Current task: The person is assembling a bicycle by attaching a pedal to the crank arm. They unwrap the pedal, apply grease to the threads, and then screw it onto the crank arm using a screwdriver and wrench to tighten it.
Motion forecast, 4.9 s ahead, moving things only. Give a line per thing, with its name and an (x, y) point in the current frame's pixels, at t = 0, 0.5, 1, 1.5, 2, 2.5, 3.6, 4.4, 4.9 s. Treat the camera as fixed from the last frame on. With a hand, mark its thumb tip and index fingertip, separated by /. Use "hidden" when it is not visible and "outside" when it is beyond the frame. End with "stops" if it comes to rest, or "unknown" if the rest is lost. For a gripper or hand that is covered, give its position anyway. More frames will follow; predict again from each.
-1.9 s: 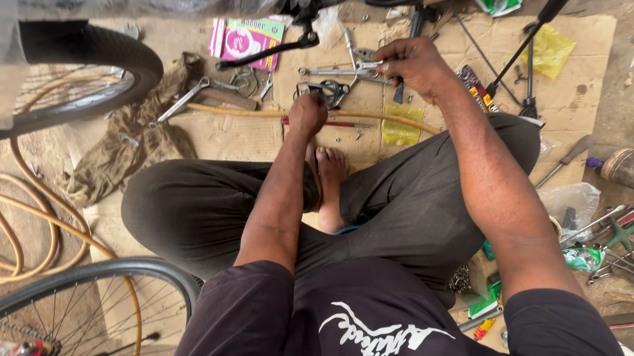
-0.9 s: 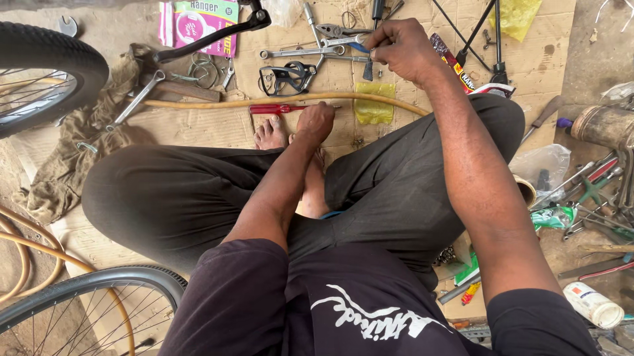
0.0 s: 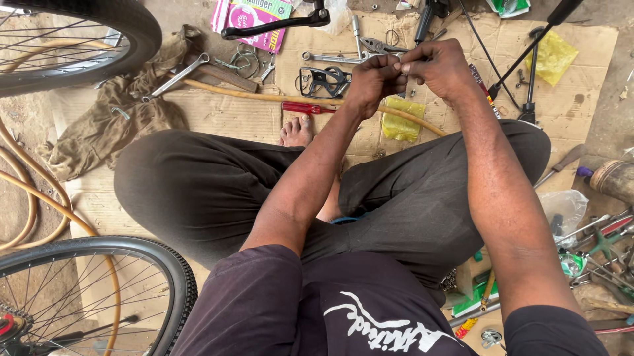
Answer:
black bottle cage: (323, 82) (323, 82) (323, 82) (323, 82) (336, 79) (384, 50) (400, 64) outside outside
small metal bolt: (401, 66) (402, 61) (401, 64) (402, 61) (422, 51) (414, 46) hidden hidden hidden
left hand: (400, 60)/(401, 60) (395, 51)/(403, 49) (399, 54)/(406, 61) (396, 52)/(405, 53) (333, 78)/(333, 61) (372, 46)/(373, 37) (401, 53)/(407, 48) outside outside
right hand: (403, 69)/(403, 63) (406, 62)/(404, 55) (404, 65)/(405, 49) (403, 61)/(406, 51) (420, 49)/(424, 43) (415, 51)/(415, 38) (412, 49)/(426, 29) outside outside

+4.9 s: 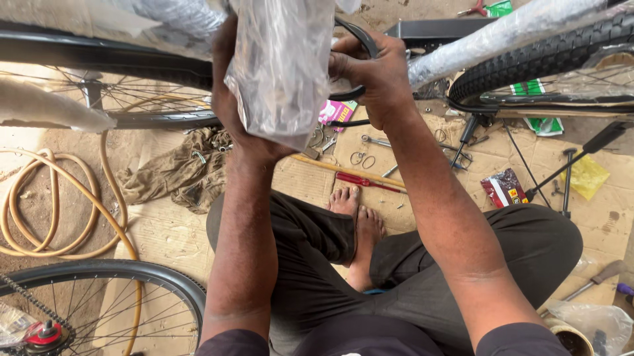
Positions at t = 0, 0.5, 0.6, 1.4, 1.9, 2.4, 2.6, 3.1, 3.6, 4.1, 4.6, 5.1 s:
black bottle cage: (349, 59) (321, 68) (321, 73) (325, 62) (326, 67) (325, 65) (328, 62) (327, 66) (329, 69) (324, 61) (317, 60) (315, 60)
left hand: (315, 94)/(252, 21) (275, 71)/(210, 14) (274, 72)/(212, 19) (278, 63)/(227, 31) (275, 58)/(229, 25) (259, 46)/(226, 16) (273, 46)/(237, 4) (284, 39)/outside (277, 37)/outside (269, 34)/outside (266, 56)/(237, 16) (261, 60)/(239, 20)
right hand: (325, 62)/(329, 53) (312, 72)/(315, 55) (315, 75)/(316, 60) (316, 62)/(317, 52) (318, 65)/(318, 59) (313, 60)/(314, 52) (314, 61)/(315, 49) (311, 61)/(319, 52) (308, 62)/(317, 62) (307, 60)/(319, 58) (302, 65)/(311, 62) (312, 63)/(313, 57)

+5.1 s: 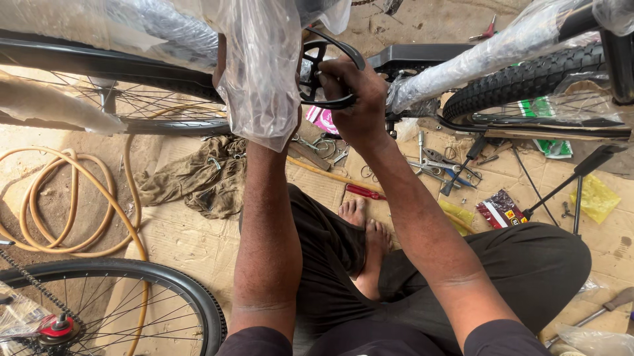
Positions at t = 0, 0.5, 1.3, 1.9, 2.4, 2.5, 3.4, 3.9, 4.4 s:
black bottle cage: (327, 69) (326, 73) (319, 68) (311, 71) stops
left hand: (279, 68)/(261, 34) (270, 70)/(242, 30) (200, 96)/(167, 57) (252, 103)/(245, 77) (298, 74)/(297, 69) (294, 69)/(300, 66) (297, 71)/(302, 61) (295, 73)/(306, 76) (289, 66)/(300, 58)
right hand: (324, 74)/(325, 69) (315, 77)/(324, 76) (309, 67)/(327, 73) (311, 70)/(324, 67) (317, 74)/(325, 67) (314, 73)/(323, 67) (315, 73)/(323, 74) (312, 73)/(322, 76) (315, 78)/(322, 74)

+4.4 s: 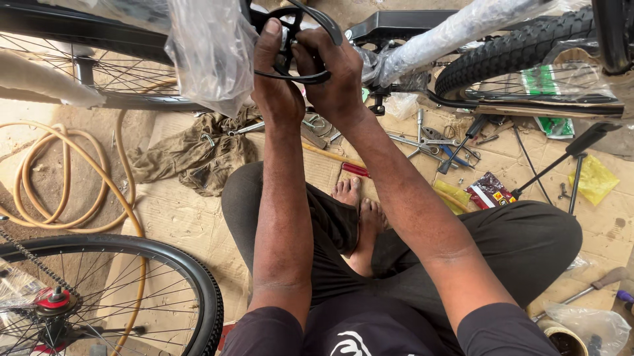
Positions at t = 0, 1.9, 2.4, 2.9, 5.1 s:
black bottle cage: (291, 42) hidden (328, 57) (324, 55) hidden

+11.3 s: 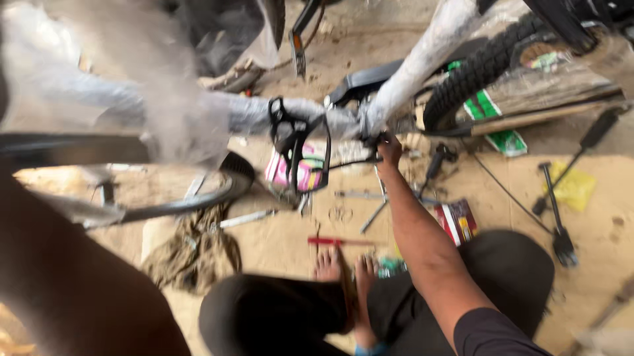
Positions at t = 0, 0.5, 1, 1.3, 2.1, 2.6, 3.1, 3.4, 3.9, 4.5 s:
black bottle cage: (299, 146) (299, 146) (299, 146) (299, 146) (299, 146) (299, 146) (322, 180) (326, 182) (327, 178) (327, 177)
red three-way hex wrench: hidden (393, 205) (403, 213) (375, 226) (338, 154) (332, 134) (313, 158) (322, 170) (319, 160) (324, 151)
right hand: (371, 134)/(380, 139) (381, 204)/(380, 205) (413, 199)/(397, 201) (389, 223)/(373, 216) (353, 155)/(348, 149) (329, 144)/(329, 135) (308, 159)/(298, 160) (299, 153)/(303, 152) (325, 158)/(320, 150) (309, 153)/(314, 144)

